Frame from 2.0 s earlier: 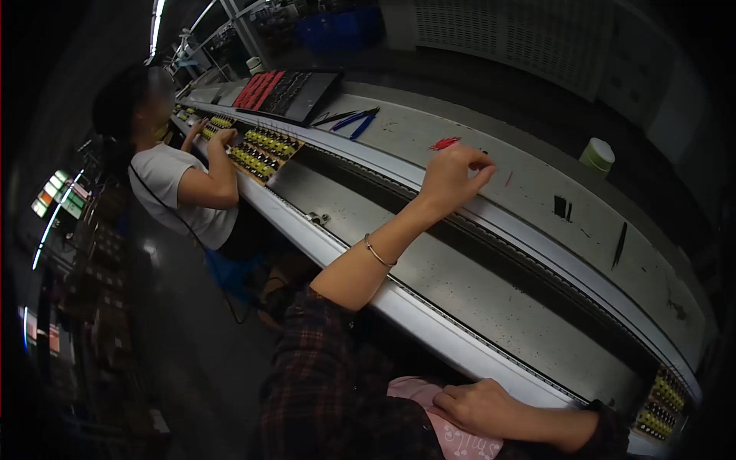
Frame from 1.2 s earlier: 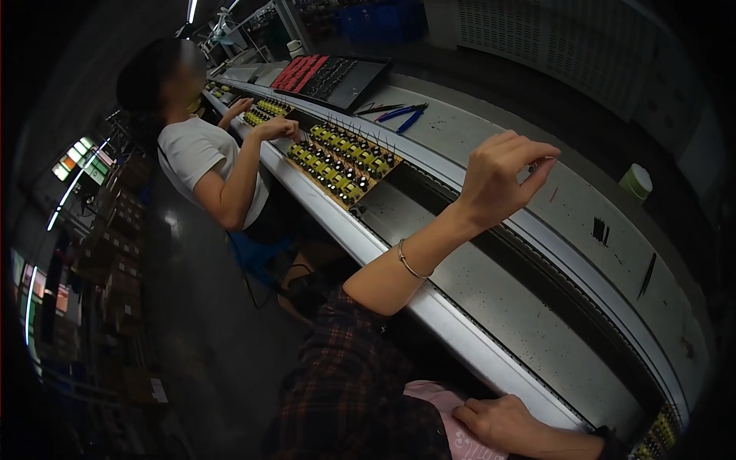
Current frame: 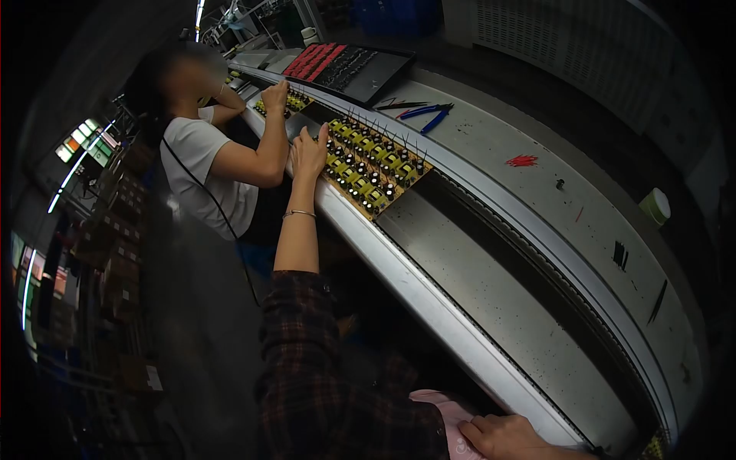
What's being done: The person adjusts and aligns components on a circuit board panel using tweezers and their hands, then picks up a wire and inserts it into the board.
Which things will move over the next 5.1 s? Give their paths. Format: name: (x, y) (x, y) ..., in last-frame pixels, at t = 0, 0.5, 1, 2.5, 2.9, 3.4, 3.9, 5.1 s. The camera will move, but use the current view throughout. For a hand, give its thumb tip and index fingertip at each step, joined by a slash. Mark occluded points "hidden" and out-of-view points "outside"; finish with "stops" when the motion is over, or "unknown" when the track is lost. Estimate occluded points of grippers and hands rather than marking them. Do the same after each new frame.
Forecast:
circuit board panel with yellow transformers: (370, 166) (379, 174) (417, 211) (441, 231) (441, 215) stops
black tweezers: (658, 301) (658, 301) (658, 301) hidden (671, 285) (640, 249) (529, 218) (501, 211)
left hand: (325, 126)/(304, 132) (316, 126)/(310, 143) (342, 163)/(340, 165) (355, 144)/(365, 147) (362, 144)/(372, 150) (361, 143)/(370, 148) stops
right hand: (473, 436)/(473, 433) (473, 438)/(470, 432) (472, 437)/(471, 433) (659, 282)/(663, 281) (668, 294)/(676, 280) (652, 250)/(637, 229) (527, 199)/(524, 209) (487, 192)/(494, 199)

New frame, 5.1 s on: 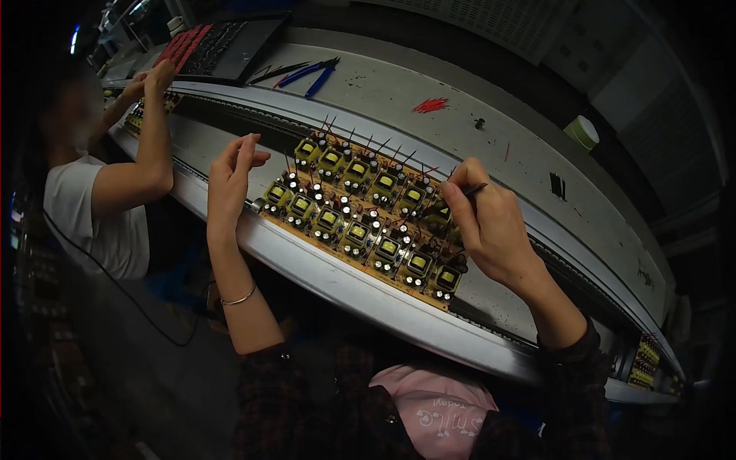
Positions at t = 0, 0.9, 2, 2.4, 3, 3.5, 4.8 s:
black tweezers: (455, 201) (465, 265) (493, 289) (481, 287) (438, 254) (397, 233) (348, 207)
left hand: (250, 140)/(261, 139) (250, 136)/(258, 135) (249, 126)/(256, 128) (248, 125)/(256, 125) (248, 123)/(254, 125) (247, 121)/(253, 122) (241, 116)/(248, 119)
right hand: (445, 189)/(453, 194) (457, 262)/(462, 266) (484, 283)/(494, 289) (471, 283)/(474, 288) (433, 249)/(435, 254) (390, 229)/(395, 232) (343, 206)/(350, 205)

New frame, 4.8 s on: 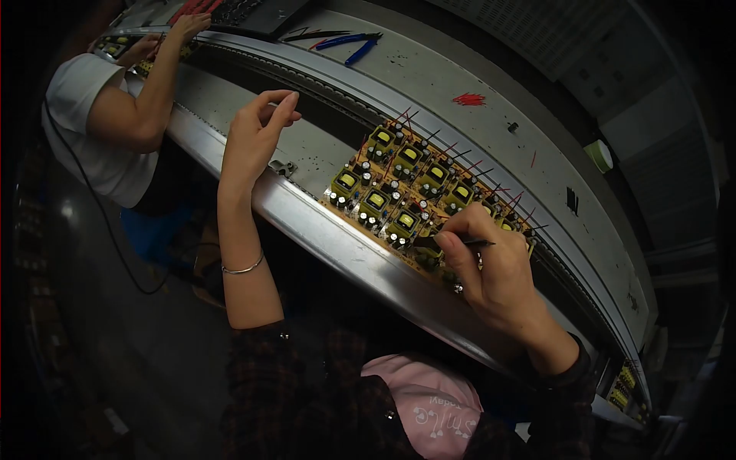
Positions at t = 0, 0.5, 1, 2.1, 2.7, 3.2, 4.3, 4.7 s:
circuit board panel with yellow transformers: (443, 209) (443, 209) (443, 209) (443, 209) (443, 209) (443, 209) (443, 209) (453, 221)
black tweezers: (449, 243) (448, 239) (447, 236) (420, 207) (425, 196) (387, 186) (405, 137) (423, 154)
left hand: (295, 97)/(295, 100) (292, 95)/(292, 99) (289, 93)/(289, 97) (282, 88)/(282, 92) (279, 87)/(278, 91) (280, 87)/(278, 92) (283, 90)/(281, 91) (288, 91)/(285, 91)
right hand: (444, 241)/(449, 241) (443, 233)/(448, 237) (434, 230)/(445, 230) (412, 199)/(423, 209) (407, 188)/(418, 198) (376, 176)/(389, 188) (392, 127)/(403, 139) (410, 146)/(421, 156)

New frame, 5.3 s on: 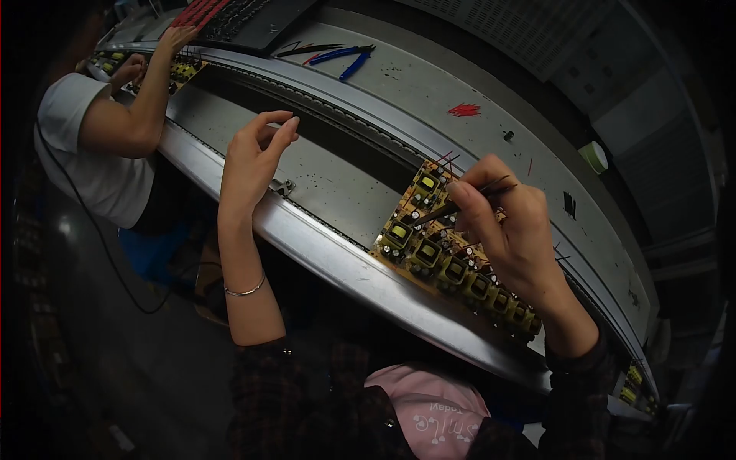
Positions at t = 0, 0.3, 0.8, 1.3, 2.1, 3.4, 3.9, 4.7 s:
circuit board panel with yellow transformers: (469, 245) (473, 247) (481, 252) (488, 255) (491, 266) (474, 264) (466, 266) (466, 266)
black tweezers: (453, 202) (461, 209) (490, 249) (517, 274) (569, 309) (586, 337) (616, 312) (606, 284)

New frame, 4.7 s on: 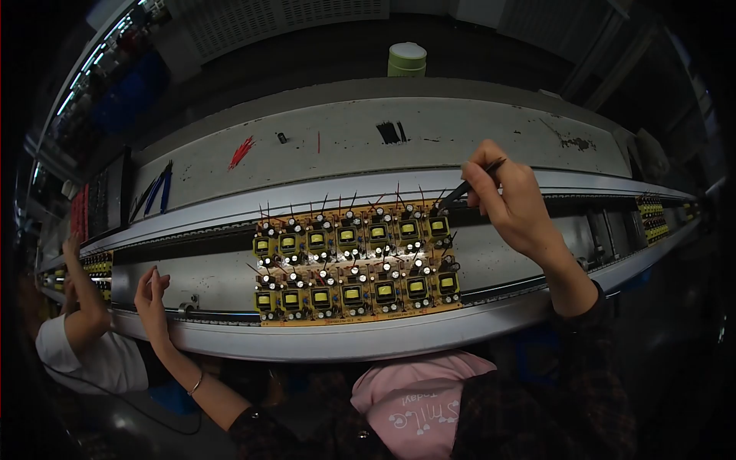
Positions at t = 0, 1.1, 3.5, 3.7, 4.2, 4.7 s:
black tweezers: (469, 184) (480, 190) (495, 228) (490, 228) (492, 231) (524, 185)
right hand: (468, 170)/(473, 182) (475, 178)/(482, 191) (467, 240)/(462, 244) (466, 240)/(463, 245) (465, 240)/(461, 243) (508, 159)/(493, 175)

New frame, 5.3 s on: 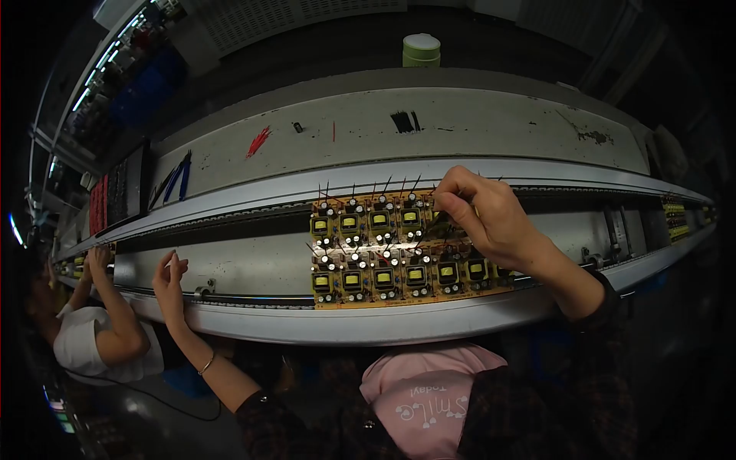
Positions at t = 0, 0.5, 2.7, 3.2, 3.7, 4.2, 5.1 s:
circuit board panel with yellow transformers: (414, 247) (414, 247) (414, 247) (414, 247) (428, 238) (436, 238) (446, 243)
black tweezers: (457, 207) (399, 214) (330, 206) (310, 213) (342, 208) (380, 203) (425, 213)
right hand: (440, 200)/(444, 205) (396, 204)/(400, 212) (319, 207)/(330, 210) (297, 207)/(310, 215) (338, 190)/(348, 200) (374, 195)/(378, 205) (437, 194)/(438, 205)

